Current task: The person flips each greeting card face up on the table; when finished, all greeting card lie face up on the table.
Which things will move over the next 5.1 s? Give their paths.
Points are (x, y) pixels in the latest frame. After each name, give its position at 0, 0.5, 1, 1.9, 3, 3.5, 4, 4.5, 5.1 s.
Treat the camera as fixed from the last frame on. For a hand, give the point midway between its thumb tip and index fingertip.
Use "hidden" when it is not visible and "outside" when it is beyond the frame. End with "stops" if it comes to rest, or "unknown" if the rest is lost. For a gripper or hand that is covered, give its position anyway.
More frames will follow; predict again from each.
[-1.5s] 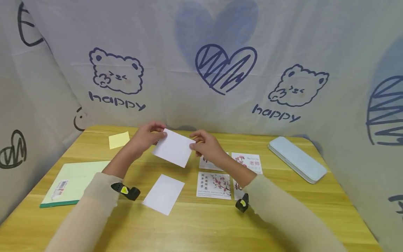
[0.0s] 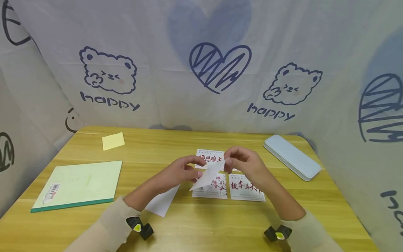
sunflower greeting card: (208, 175) (217, 151) (215, 161) (199, 170) (173, 158) stops
left hand: (202, 165) (197, 156) (195, 156) (187, 153) (168, 146) (168, 145) (159, 152) (161, 174) (162, 176)
right hand: (223, 158) (232, 144) (225, 145) (212, 153) (188, 148) (188, 147) (182, 156) (171, 176) (168, 183)

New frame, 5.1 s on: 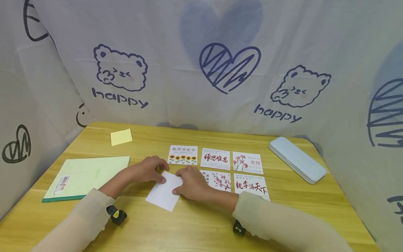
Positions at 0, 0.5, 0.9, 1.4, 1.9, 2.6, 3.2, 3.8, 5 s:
pink carnation greeting card: (166, 191) (165, 192) (167, 189) (183, 184) (208, 180) (213, 179) (222, 164) (198, 170) (178, 179)
left hand: (168, 173) (165, 173) (165, 168) (181, 162) (202, 159) (212, 159) (208, 152) (185, 154) (168, 166)
right hand: (175, 180) (174, 180) (177, 172) (196, 170) (224, 166) (229, 166) (236, 154) (214, 159) (192, 167)

